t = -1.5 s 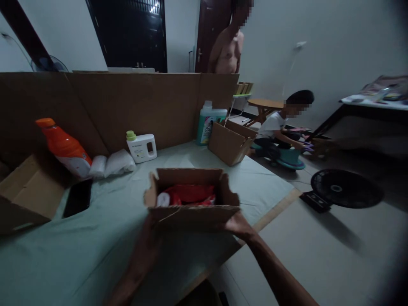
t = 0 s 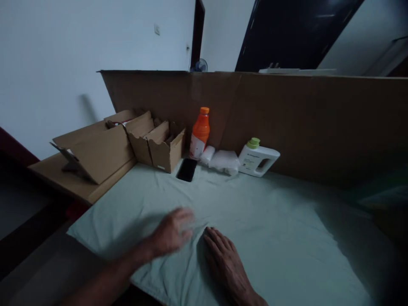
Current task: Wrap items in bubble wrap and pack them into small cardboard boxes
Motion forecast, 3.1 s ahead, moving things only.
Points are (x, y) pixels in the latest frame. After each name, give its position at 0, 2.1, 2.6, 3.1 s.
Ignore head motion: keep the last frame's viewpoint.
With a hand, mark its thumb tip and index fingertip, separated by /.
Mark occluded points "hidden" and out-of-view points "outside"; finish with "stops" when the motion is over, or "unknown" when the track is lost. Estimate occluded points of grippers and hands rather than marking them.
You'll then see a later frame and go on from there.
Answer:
small cardboard box with red packets: (167, 150) (263, 217) (259, 201) (260, 204)
strip of bubble wrap: (207, 156) (207, 156) (207, 156) (200, 152)
left hand: (189, 228)/(199, 217) (229, 219)/(230, 191) (203, 176)/(205, 167) (201, 154)/(199, 157)
right hand: (212, 252)/(203, 236) (284, 252)/(286, 235) (271, 230)/(273, 223) (270, 234)/(272, 227)

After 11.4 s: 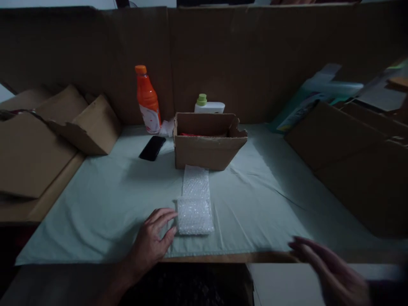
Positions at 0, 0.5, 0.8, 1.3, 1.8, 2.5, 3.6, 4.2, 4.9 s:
small cardboard box with red packets: (207, 144) (207, 144) (207, 144) (207, 144) (207, 144) (207, 144) (211, 141) (202, 177) (193, 180)
strip of bubble wrap: (195, 204) (194, 200) (195, 200) (196, 198) (197, 197) (195, 202) (223, 215) (199, 196) (169, 174)
left hand: (170, 223)/(177, 215) (184, 240)/(191, 222) (184, 229)/(193, 223) (187, 219)/(194, 216) (188, 209)/(191, 199) (185, 209)/(184, 200) (184, 147)/(190, 138) (162, 204)/(172, 198) (171, 207)/(173, 199)
right hand: (280, 243)/(276, 236) (201, 196)/(199, 197) (204, 198)/(204, 199) (209, 219)/(205, 201) (208, 222)/(202, 211) (205, 216)/(198, 208) (227, 208)/(225, 210) unknown

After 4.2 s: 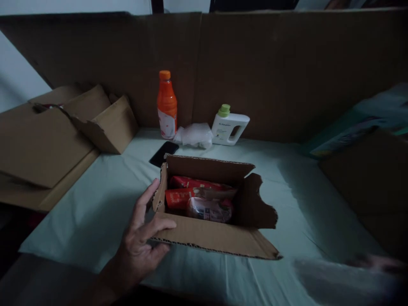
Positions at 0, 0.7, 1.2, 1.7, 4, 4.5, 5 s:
small cardboard box with red packets: (214, 208) (208, 212) (207, 212) hidden hidden (339, 173) (339, 173)
strip of bubble wrap: (206, 225) (176, 193) (173, 206) (174, 209) hidden hidden hidden
left hand: (163, 229)/(175, 226) (172, 235)/(176, 227) (171, 232)/(172, 222) unknown

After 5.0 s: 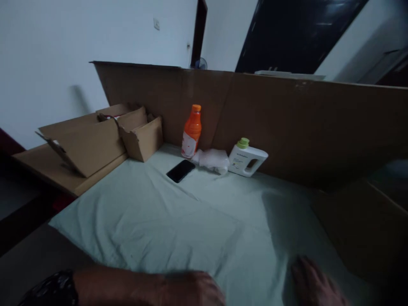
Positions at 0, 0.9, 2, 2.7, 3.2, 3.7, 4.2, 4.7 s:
small cardboard box with white and purple packs: (143, 139) (145, 136) (182, 204) (225, 198) (225, 198) (216, 192) (227, 183) (225, 182)
strip of bubble wrap: hidden hidden hidden hidden (256, 173) (286, 227) (276, 219) (271, 252)
right hand: (294, 267)/(290, 256) (185, 226)/(182, 214) (201, 234)/(202, 227) (251, 179)/(246, 171) (270, 183)/(264, 183) (249, 232)/(251, 216) (261, 221)/(262, 211) (304, 268)/(287, 260)

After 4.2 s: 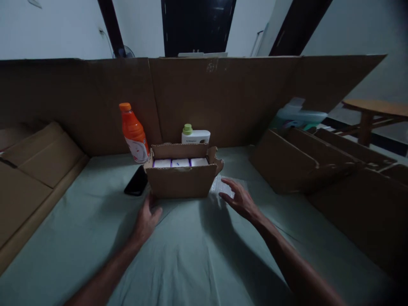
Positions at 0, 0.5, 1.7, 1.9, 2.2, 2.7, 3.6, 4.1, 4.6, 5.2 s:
strip of bubble wrap: (226, 187) (227, 223) (195, 260) (189, 278) outside (184, 286) (186, 271) (183, 277) (177, 260) (189, 279)
left hand: (162, 207)/(154, 192) (184, 271)/(178, 242) (166, 259)/(168, 257) (166, 292)/(163, 260) outside/(168, 292) outside/(170, 265) (176, 266)/(182, 255) (169, 277)/(177, 256) (167, 275)/(162, 246) (177, 259)/(172, 227)
right hand: (218, 192)/(217, 182) (250, 218)/(240, 217) (223, 223)/(223, 221) (212, 220)/(209, 217) (200, 243)/(190, 223) (194, 259)/(191, 237) (202, 286)/(195, 272) (199, 283)/(191, 269) (192, 264)/(186, 255) (198, 277)/(197, 274)

